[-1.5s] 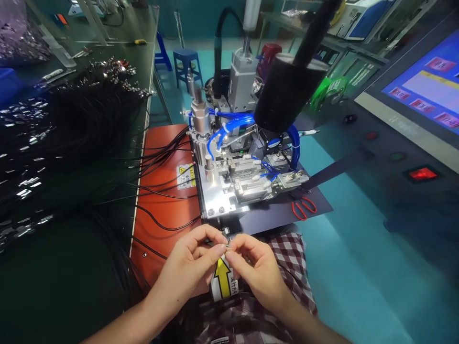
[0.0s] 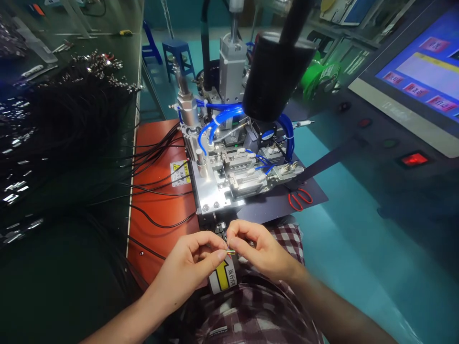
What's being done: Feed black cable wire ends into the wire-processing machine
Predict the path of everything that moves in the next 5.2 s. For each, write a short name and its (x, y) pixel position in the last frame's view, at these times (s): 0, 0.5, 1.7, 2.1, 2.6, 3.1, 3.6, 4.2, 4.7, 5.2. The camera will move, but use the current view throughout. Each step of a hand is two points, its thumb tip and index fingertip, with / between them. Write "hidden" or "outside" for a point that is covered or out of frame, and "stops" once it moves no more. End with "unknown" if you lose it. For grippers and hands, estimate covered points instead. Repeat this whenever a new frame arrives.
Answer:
black cable with stripped wire ends: (229, 251) (225, 244) (223, 240) (223, 241) (225, 235) (223, 226) stops
left hand: (230, 251)/(227, 257) (228, 243)/(225, 252) (224, 238)/(222, 248) (227, 241)/(225, 247) (219, 236)/(224, 234) (209, 235)/(222, 226) (208, 239)/(222, 226) stops
right hand: (228, 238)/(231, 248) (229, 243)/(231, 249) (225, 239)/(227, 241) (227, 239)/(230, 247) (228, 230)/(232, 238) (228, 222)/(231, 229) (227, 222)/(230, 229) (228, 221)/(231, 229) (228, 222)/(232, 231) (231, 218)/(232, 226)

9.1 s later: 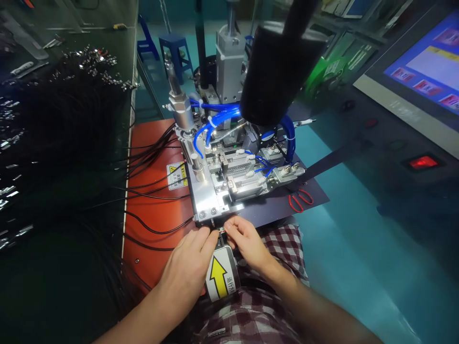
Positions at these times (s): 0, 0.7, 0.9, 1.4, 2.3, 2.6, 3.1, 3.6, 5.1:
black cable with stripped wire ends: hidden hidden hidden hidden (207, 318) (210, 304) (219, 252) (225, 249) (218, 252)
left hand: (204, 253)/(218, 234) (202, 248)/(219, 232) (205, 250)/(219, 231) (178, 269)/(193, 243) (185, 303)/(203, 302) (201, 307)/(208, 314) (214, 263)/(216, 270) (220, 252)/(228, 262) (215, 251)/(220, 264)
right hand: (224, 222)/(228, 233) (224, 222)/(229, 232) (224, 222)/(228, 233) (224, 223)/(229, 235) (253, 218)/(251, 230) (255, 224)/(251, 239) (236, 247)/(230, 257) (233, 240)/(235, 253) (222, 246)/(228, 251)

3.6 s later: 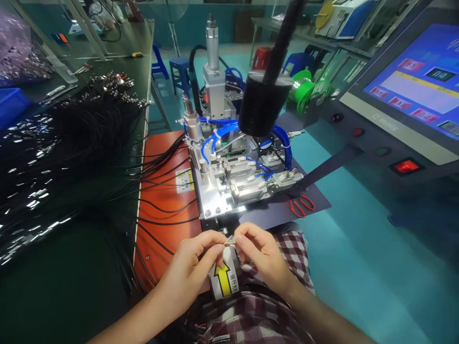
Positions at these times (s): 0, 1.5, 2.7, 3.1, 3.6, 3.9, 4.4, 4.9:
black cable with stripped wire ends: (229, 243) (223, 244) (222, 243) (219, 246) (221, 246) (220, 246) (224, 253) (222, 249)
left hand: (225, 245)/(231, 255) (220, 243)/(224, 255) (223, 244)/(223, 247) (222, 241)/(218, 250) (221, 244)/(219, 252) (223, 243)/(219, 252) (226, 251)/(226, 258) (224, 246)/(222, 254)
right hand: (236, 235)/(238, 247) (226, 238)/(232, 245) (229, 237)/(229, 243) (223, 244)/(226, 252) (224, 241)/(227, 247) (223, 244)/(227, 248) (227, 248)/(228, 252) (226, 241)/(228, 247)

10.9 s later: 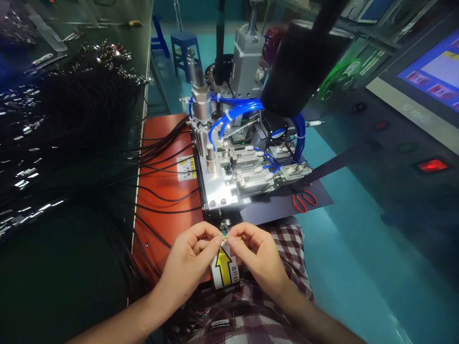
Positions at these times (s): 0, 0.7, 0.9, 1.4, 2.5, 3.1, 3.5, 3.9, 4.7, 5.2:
black cable with stripped wire ends: (224, 239) (226, 239) (228, 239) (229, 226) (230, 221) stops
left hand: (226, 236)/(220, 244) (230, 240)/(226, 248) (229, 241)/(229, 247) (217, 235)/(228, 228) (216, 233)/(228, 222) (218, 233)/(227, 222) (215, 233)/(227, 222) (216, 234)/(225, 223) stops
right hand: (227, 237)/(229, 242) (230, 235)/(231, 245) (231, 236)/(233, 245) (234, 222)/(238, 230) (234, 219)/(236, 225) (234, 218)/(236, 224) (233, 219)/(237, 225) (236, 217)/(236, 222) (237, 220)/(238, 226) (236, 223)/(237, 229)

